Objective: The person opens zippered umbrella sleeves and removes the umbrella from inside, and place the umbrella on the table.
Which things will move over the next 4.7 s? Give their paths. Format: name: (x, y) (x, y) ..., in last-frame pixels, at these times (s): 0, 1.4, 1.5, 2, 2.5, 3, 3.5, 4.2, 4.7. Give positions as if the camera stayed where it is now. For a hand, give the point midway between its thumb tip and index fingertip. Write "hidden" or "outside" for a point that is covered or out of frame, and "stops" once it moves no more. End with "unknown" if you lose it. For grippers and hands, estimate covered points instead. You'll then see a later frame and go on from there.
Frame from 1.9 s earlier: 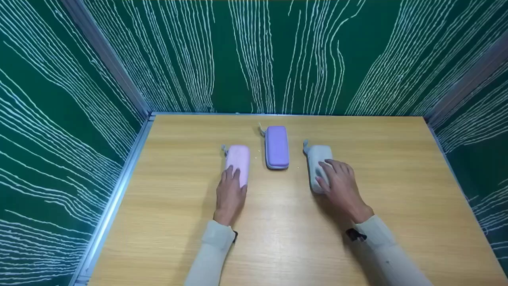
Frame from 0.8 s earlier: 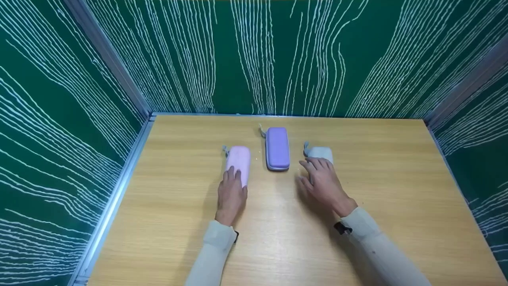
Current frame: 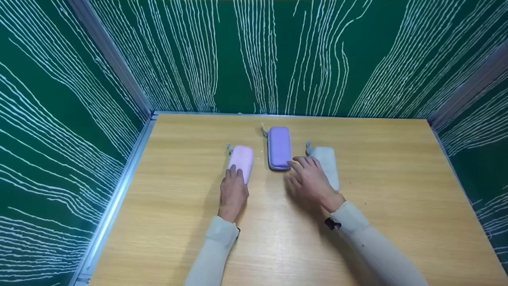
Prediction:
right hand: (298, 168) (280, 159) (279, 158) (276, 157) (275, 156) (274, 155) (273, 154) (270, 152) (268, 151)

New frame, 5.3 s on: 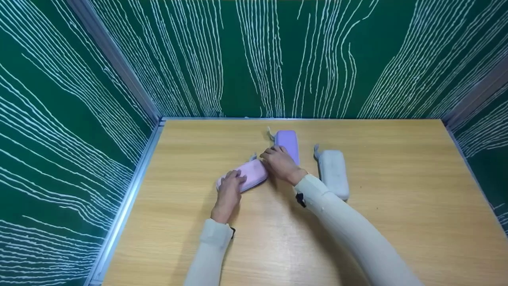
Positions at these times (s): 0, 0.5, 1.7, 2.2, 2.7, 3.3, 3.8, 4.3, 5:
right hand: (272, 158) (270, 162) (268, 166) (269, 165) (271, 164) (273, 164) (273, 164) (275, 165) (278, 167)

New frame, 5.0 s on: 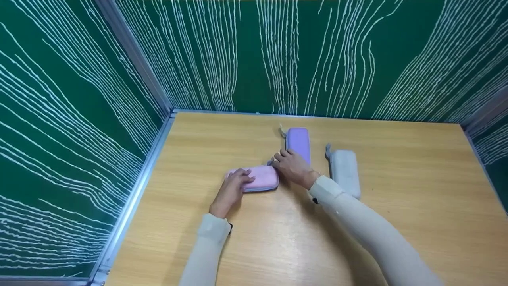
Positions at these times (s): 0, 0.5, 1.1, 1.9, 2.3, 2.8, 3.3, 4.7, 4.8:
right hand: (289, 165) (290, 167) (287, 164) (291, 167) (292, 171) (292, 171) (292, 177) stops

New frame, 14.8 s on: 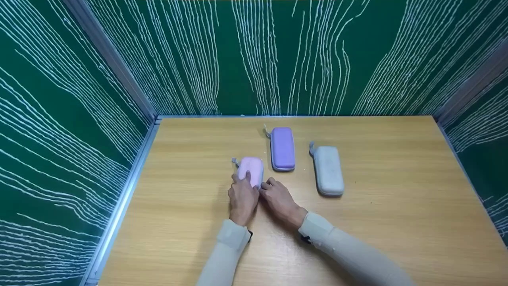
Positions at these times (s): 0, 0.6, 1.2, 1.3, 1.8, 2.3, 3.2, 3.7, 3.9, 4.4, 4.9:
left hand: (262, 176) (262, 175) (268, 183) (270, 186) (271, 190) (273, 189) (275, 186) (276, 186) (273, 189) stops
right hand: (270, 190) (269, 198) (274, 200) (275, 200) (277, 199) (280, 198) (279, 200) (279, 199) (280, 200) (282, 200) (285, 200)

